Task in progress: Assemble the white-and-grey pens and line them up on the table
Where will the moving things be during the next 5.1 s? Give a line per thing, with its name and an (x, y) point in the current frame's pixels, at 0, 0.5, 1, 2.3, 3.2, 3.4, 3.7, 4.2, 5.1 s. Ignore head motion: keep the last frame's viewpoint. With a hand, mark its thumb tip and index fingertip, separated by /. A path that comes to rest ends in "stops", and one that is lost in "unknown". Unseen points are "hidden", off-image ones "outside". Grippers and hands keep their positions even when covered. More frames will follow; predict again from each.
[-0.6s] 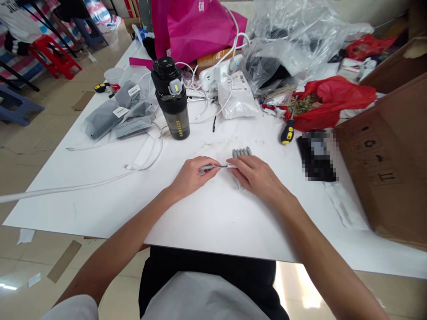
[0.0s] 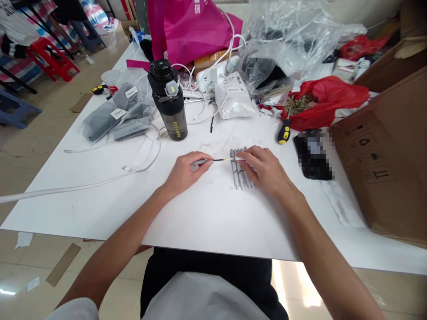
white-and-grey pen: (213, 160) (219, 167) (218, 169) (219, 168) (220, 165) (218, 166) (221, 165) (225, 163) (233, 165)
left hand: (212, 163)/(214, 162) (218, 170)/(219, 167) (218, 173)/(219, 169) (218, 170)/(217, 167) (217, 168)/(215, 165) (217, 169)/(216, 166) (217, 169)/(215, 165) (220, 169)/(217, 167) (227, 175)/(223, 180)
right hand: (242, 162)/(235, 159) (228, 172)/(226, 166) (226, 174)/(223, 169) (227, 174)/(225, 170) (232, 170)/(230, 168) (233, 170)/(230, 169) (234, 170)/(231, 167) (234, 169)/(232, 160) (238, 167)/(239, 155)

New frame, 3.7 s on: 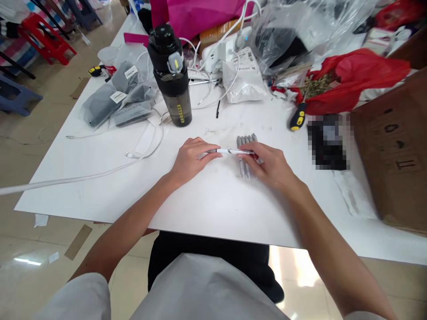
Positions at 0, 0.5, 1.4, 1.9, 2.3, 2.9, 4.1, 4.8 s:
white-and-grey pen: (228, 152) (231, 150) (241, 151) (237, 155) (275, 141) (295, 145) (274, 144) (265, 156)
left hand: (223, 156)/(221, 152) (226, 156)/(223, 154) (234, 162)/(229, 167) (238, 167)/(227, 173) (227, 153)/(224, 157) (219, 142)/(218, 152) (218, 148)/(218, 153) (238, 182)/(243, 157)
right hand: (241, 157)/(237, 154) (241, 156)/(240, 146) (247, 152)/(248, 141) (240, 154)/(243, 155) (291, 125)/(271, 135) (324, 126)/(306, 144) (268, 138)/(267, 132) (256, 146)/(256, 138)

